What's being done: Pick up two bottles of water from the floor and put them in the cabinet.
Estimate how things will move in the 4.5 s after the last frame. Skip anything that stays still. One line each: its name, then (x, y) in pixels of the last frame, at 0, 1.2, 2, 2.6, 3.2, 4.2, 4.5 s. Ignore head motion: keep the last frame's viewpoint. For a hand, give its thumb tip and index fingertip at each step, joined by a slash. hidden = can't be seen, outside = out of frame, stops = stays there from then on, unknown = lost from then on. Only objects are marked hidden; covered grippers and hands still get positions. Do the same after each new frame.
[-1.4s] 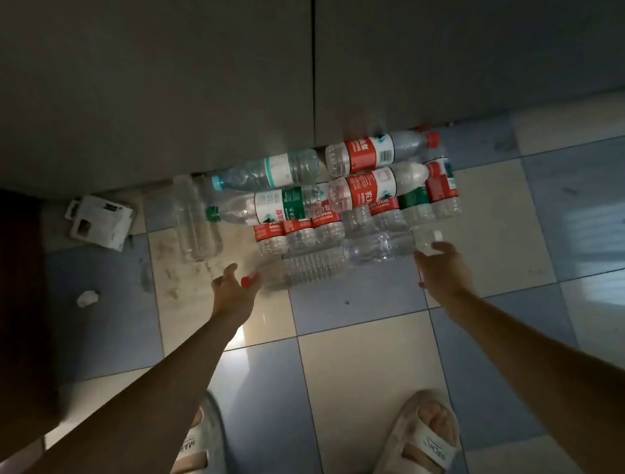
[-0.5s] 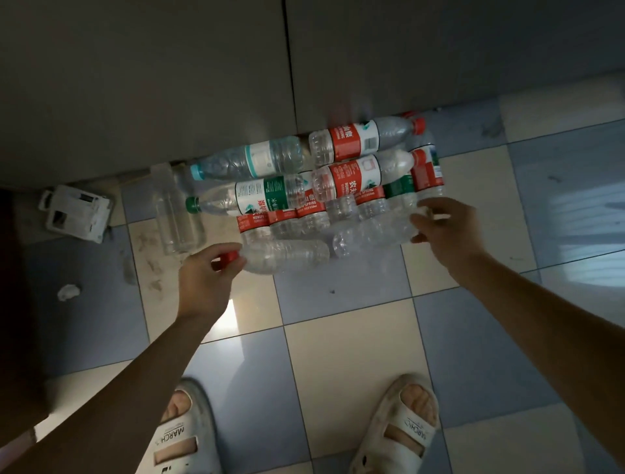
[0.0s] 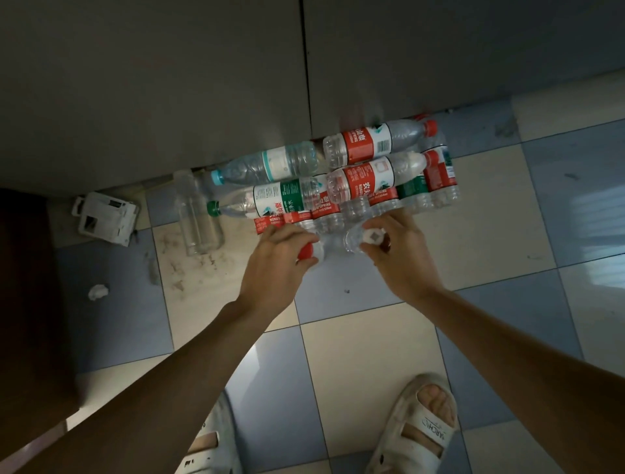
clear unlabeled bottle with red cap: (317, 248) (293, 258) hidden hidden hidden hidden hidden
left hand: (315, 260)/(313, 236) (317, 272)/(294, 245) unknown
right hand: (358, 245)/(363, 230) (341, 263)/(352, 241) unknown

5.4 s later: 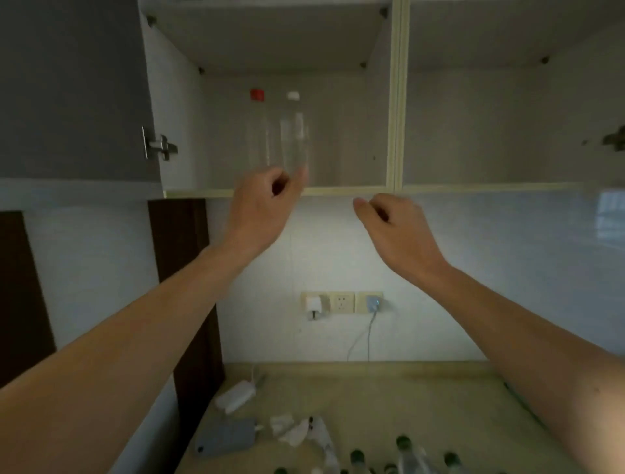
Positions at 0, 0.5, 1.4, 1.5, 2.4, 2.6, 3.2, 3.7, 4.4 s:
left hand: (304, 168)/(283, 204) outside outside outside outside outside outside outside outside
right hand: (359, 199)/(380, 231) outside outside outside outside outside outside outside outside

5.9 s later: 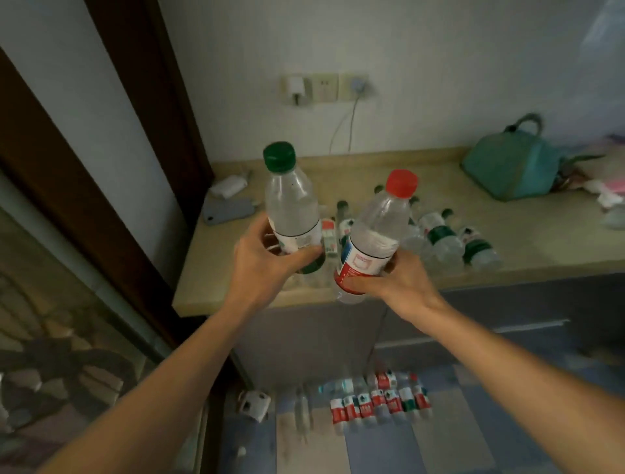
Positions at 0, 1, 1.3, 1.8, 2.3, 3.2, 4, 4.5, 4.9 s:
green-label bottle with green cap: (294, 211) outside outside outside outside outside hidden hidden hidden
red-label bottle with red cap: (374, 239) outside outside outside outside outside hidden hidden hidden
left hand: (319, 251)/(298, 218) outside outside outside outside outside (326, 234)/(312, 260) (342, 354)/(343, 359) (345, 376)/(339, 379)
right hand: (341, 285)/(351, 253) outside outside outside outside outside (387, 261)/(397, 291) (402, 376)/(398, 385) (399, 387)/(398, 388)

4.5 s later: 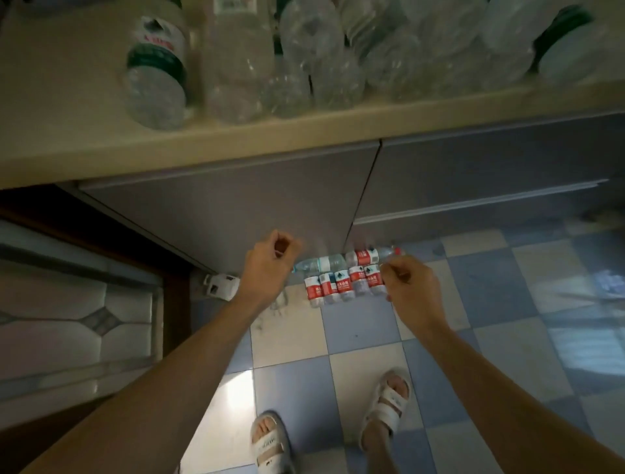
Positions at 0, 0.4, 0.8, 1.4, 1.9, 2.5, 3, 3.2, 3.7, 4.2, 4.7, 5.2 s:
blue-tinted bottle with blue cap: (320, 265) (320, 265) (320, 265) (318, 264) (322, 274) (343, 310) (336, 314) (335, 313) (334, 312) (327, 296) (273, 212) hidden
red-label bottle with red cap: (371, 256) (371, 256) (371, 256) (369, 257) (371, 267) (360, 310) (358, 311) (359, 309) (359, 306) (355, 300) (345, 206) hidden
left hand: (296, 241)/(296, 249) (315, 262)/(309, 265) (307, 269)/(293, 267) (295, 267)/(293, 266) (298, 271)/(299, 269) (345, 306)/(348, 298) (338, 315)/(340, 304) (339, 324)/(335, 302) (343, 318)/(332, 303) (341, 306)/(327, 291) (299, 239)/(270, 203) unknown
right hand: (387, 267)/(381, 279) (382, 270)/(379, 271) (381, 261)/(386, 259) (392, 248)/(392, 253) (392, 256)/(390, 257) (360, 308)/(360, 297) (356, 318)/(360, 295) (354, 324)/(360, 297) (352, 319)/(357, 301) (348, 317)/(352, 295) (324, 249)/(335, 208) unknown

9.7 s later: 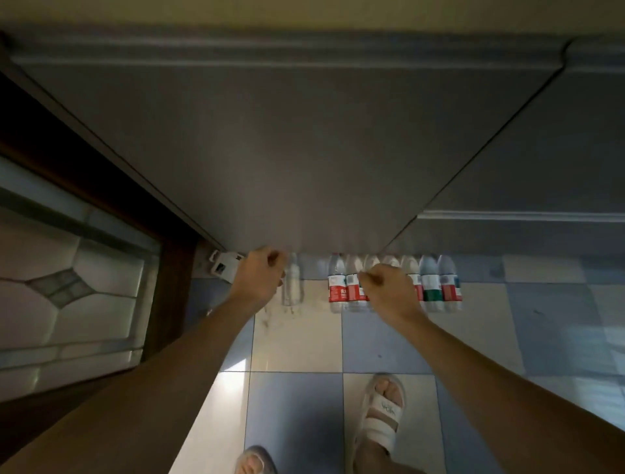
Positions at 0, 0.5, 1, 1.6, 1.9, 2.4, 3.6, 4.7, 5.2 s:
clear smooth bottle with white cap: (292, 281) (292, 281) (296, 287) (293, 297) (291, 297) (290, 288) (288, 289) hidden hidden
red-label bottle with red cap: (338, 284) (338, 284) (328, 288) (321, 297) (321, 298) (312, 289) (314, 283) hidden hidden
left hand: (282, 253)/(285, 266) (296, 283)/(285, 272) (303, 295)/(288, 271) (296, 272)/(286, 270) (295, 271)/(290, 269) (292, 273)/(288, 256) (299, 293)/(285, 274) unknown
right hand: (362, 271)/(368, 292) (336, 281)/(338, 272) (329, 293)/(336, 274) (318, 274)/(330, 263) (318, 276)/(322, 271) (312, 269)/(319, 260) (307, 287)/(316, 269) unknown

